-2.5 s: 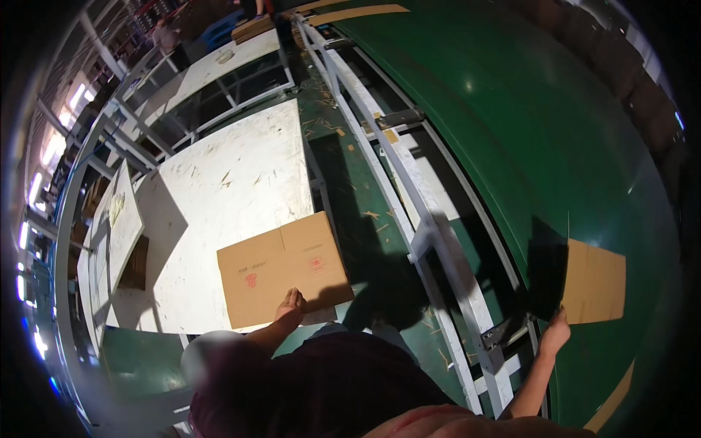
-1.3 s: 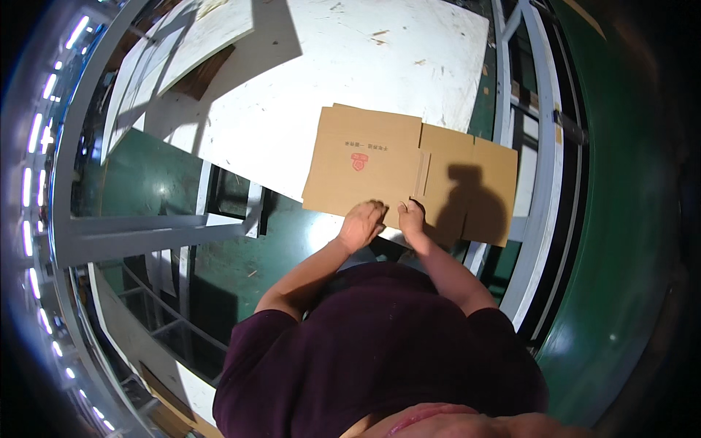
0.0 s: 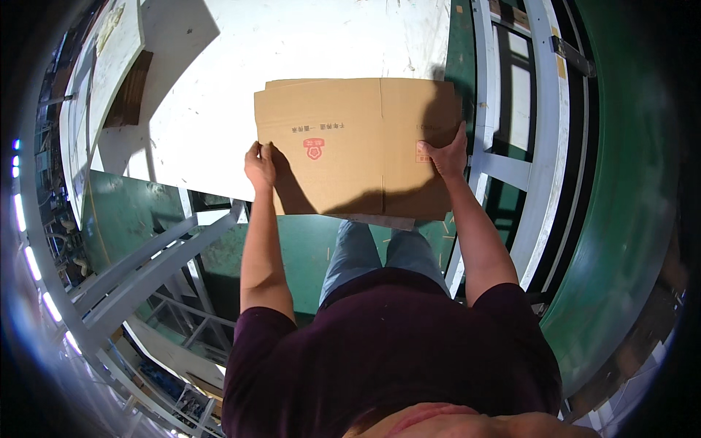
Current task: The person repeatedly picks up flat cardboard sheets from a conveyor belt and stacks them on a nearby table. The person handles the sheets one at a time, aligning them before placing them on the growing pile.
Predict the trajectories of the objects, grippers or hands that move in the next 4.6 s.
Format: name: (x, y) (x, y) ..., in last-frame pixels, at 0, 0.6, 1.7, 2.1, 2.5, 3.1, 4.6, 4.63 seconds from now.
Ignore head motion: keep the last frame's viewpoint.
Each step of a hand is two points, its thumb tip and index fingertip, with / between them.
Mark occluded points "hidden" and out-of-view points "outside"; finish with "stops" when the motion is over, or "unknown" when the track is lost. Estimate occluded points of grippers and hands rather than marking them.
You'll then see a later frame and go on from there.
stack of folded cardboard sheets: (357, 145) (358, 145) (373, 149) (365, 144) (363, 143) (347, 129) stops
printed brown cardboard sheet: (357, 150) (358, 144) (369, 182) (367, 147) (366, 146) (371, 147) hidden hidden
printed brown cardboard sheet: hidden hidden (560, 398) (560, 398) (560, 398) (560, 398) (396, 216) (391, 212)
left hand: (268, 146)/(257, 143) (260, 127)/(262, 131) (271, 173)/(267, 149) (290, 142)/(278, 128) (378, 214)/(387, 194) (369, 200)/(376, 189) (379, 215)/(384, 198) (378, 217)/(383, 198)
right hand: (419, 146)/(465, 123) (420, 146)/(463, 123) (462, 192)/(473, 172) (433, 166)/(445, 151) (433, 165)/(446, 149) (506, 247)/(528, 245) (395, 183)/(396, 177) (391, 183)/(392, 177)

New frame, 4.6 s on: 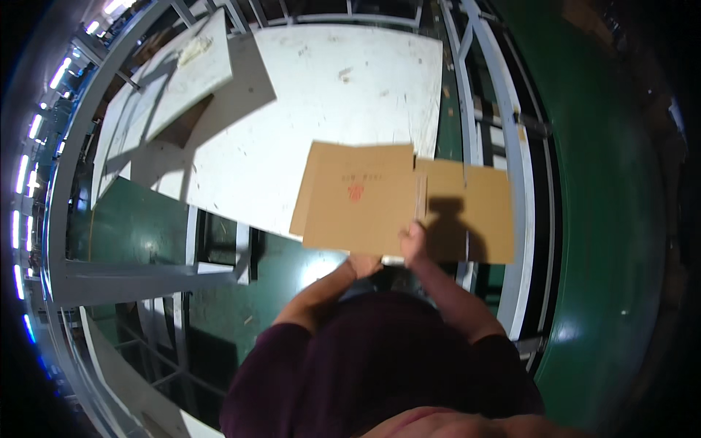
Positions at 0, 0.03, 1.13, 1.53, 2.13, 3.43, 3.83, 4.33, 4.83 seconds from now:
stack of folded cardboard sheets: (356, 192) (356, 192) (356, 192) (356, 192) (358, 210) (364, 213) (318, 206) stops
printed brown cardboard sheet: (405, 206) (401, 207) (409, 205) (378, 199) (368, 192) (373, 199) (379, 205) (379, 205) hidden
printed brown cardboard sheet: hidden hidden hidden hidden (563, 396) (563, 396) (563, 396) (607, 221) (418, 219)
left hand: (384, 259)/(389, 243) (383, 261)/(388, 245) (380, 260)/(384, 244) (383, 255)/(387, 240) (386, 262)/(388, 245) (384, 265)/(389, 241) (372, 257)/(379, 238) (367, 255)/(375, 239) (386, 272)/(390, 258)
right hand: (399, 229)/(399, 226) (395, 230)/(396, 227) (461, 237)/(465, 230) (397, 238)/(402, 232) (442, 195)/(441, 201) (447, 200)/(443, 208) (492, 256)/(511, 248) (549, 229)/(552, 225) (419, 262)/(418, 257)

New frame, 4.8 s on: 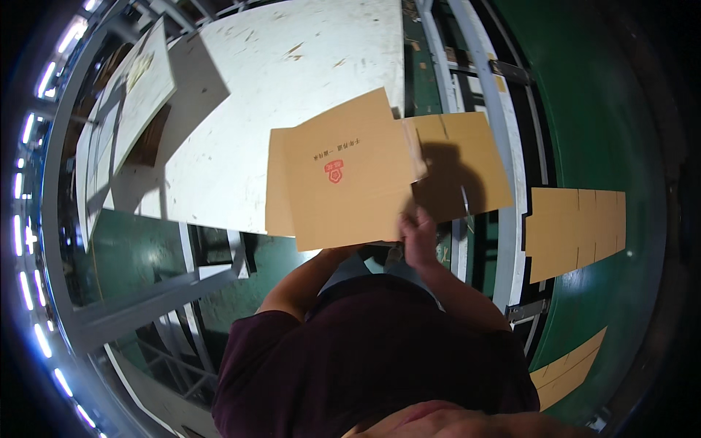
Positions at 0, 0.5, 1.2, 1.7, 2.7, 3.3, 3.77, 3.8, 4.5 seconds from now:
stack of folded cardboard sheets: (287, 184) (287, 184) (287, 184) (359, 191) (355, 205) (356, 202) (355, 198) stops
printed brown cardboard sheet: (389, 173) (373, 193) (386, 188) (366, 179) (364, 178) (365, 180) (363, 183) stops
left hand: (373, 233)/(374, 219) (361, 260)/(367, 249) (377, 245)/(381, 228) (359, 224)/(352, 202) (280, 169)/(277, 185) (344, 195)/(341, 168) (381, 252)/(388, 225) stops
right hand: (402, 216)/(400, 212) (370, 233)/(373, 232) (455, 200)/(459, 198) (426, 184)/(438, 171) (419, 178)/(437, 181) (418, 175)/(436, 178) (418, 175)/(436, 178) (418, 175)/(436, 178) (433, 184)/(436, 184)

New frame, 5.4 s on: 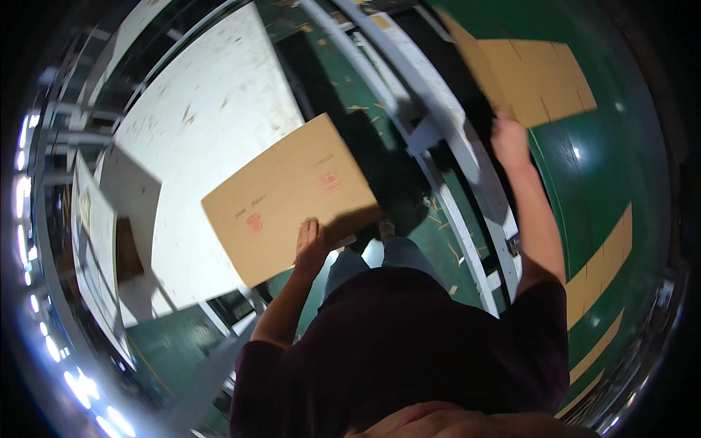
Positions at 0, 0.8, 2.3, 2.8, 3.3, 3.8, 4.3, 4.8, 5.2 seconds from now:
printed brown cardboard sheet: (520, 79) (285, 206) (289, 208) (288, 201) (288, 201) (288, 201) hidden hidden hidden
printed brown cardboard sheet: (599, 270) (599, 270) (599, 270) (599, 270) (476, 21) (322, 159) (299, 202) (297, 205) (278, 216)
left hand: (329, 241)/(320, 224) (341, 264)/(339, 250) (334, 243)/(325, 225) (328, 242)/(322, 227) (322, 244)/(319, 232) (330, 240)/(327, 224) (319, 277)/(320, 268) (332, 244)/(321, 226) (335, 243)/(325, 225)
right hand: (500, 126)/(501, 115) (319, 232)/(317, 224) (339, 171)/(354, 140) (408, 113)/(425, 92) (455, 55)/(458, 47) (374, 196)/(373, 190) (320, 235)/(322, 240) (394, 156)/(402, 143) (342, 187)/(343, 183)

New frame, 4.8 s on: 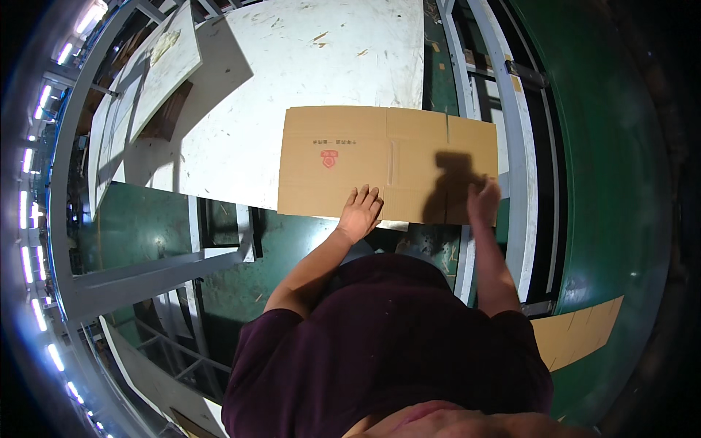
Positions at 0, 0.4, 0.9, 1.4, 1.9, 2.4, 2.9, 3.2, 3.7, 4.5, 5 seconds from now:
stack of folded cardboard sheets: (361, 164) (361, 164) (361, 164) (361, 164) (361, 164) (361, 164) (361, 164) (361, 164) (361, 164) (366, 145) (361, 141)
printed brown cardboard sheet: (387, 164) (368, 162) (362, 161) (375, 164) (375, 164) (375, 164) hidden hidden hidden hidden hidden
printed brown cardboard sheet: (575, 334) (575, 334) (575, 334) (575, 334) (576, 330) (544, 222) (387, 160) (365, 158) (387, 161) (364, 157) (361, 154)
left hand: (378, 221)/(380, 199) (381, 222)/(384, 200) (380, 223)/(384, 198) (373, 216)/(375, 196) (360, 201)/(360, 179) (373, 210)/(374, 191) (376, 228)/(384, 213) (367, 224)/(375, 209) (383, 218)/(386, 201) stops
right hand: (470, 185)/(481, 179) (427, 177)/(427, 176) (416, 180)/(427, 158) (499, 293)/(515, 290) (521, 349)/(531, 346) (565, 279)/(564, 267) (393, 183)/(395, 183) (382, 194)/(387, 199) (497, 172)/(501, 173) (446, 161)/(448, 158) (440, 169)/(449, 167)

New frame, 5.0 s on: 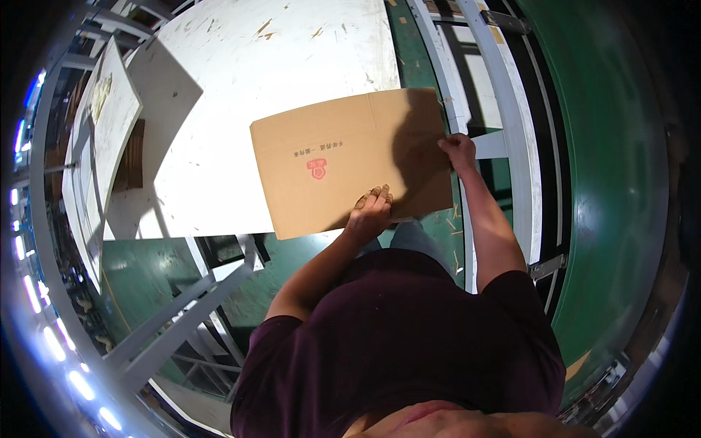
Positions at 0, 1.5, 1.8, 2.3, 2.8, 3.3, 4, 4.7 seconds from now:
left hand: (390, 217)/(389, 195) (364, 175)/(366, 153) (357, 187)/(354, 163) (371, 208)/(367, 186) stops
right hand: (438, 145)/(447, 139) (436, 306)/(434, 305) (453, 293)/(454, 291) (453, 300)/(454, 298) stops

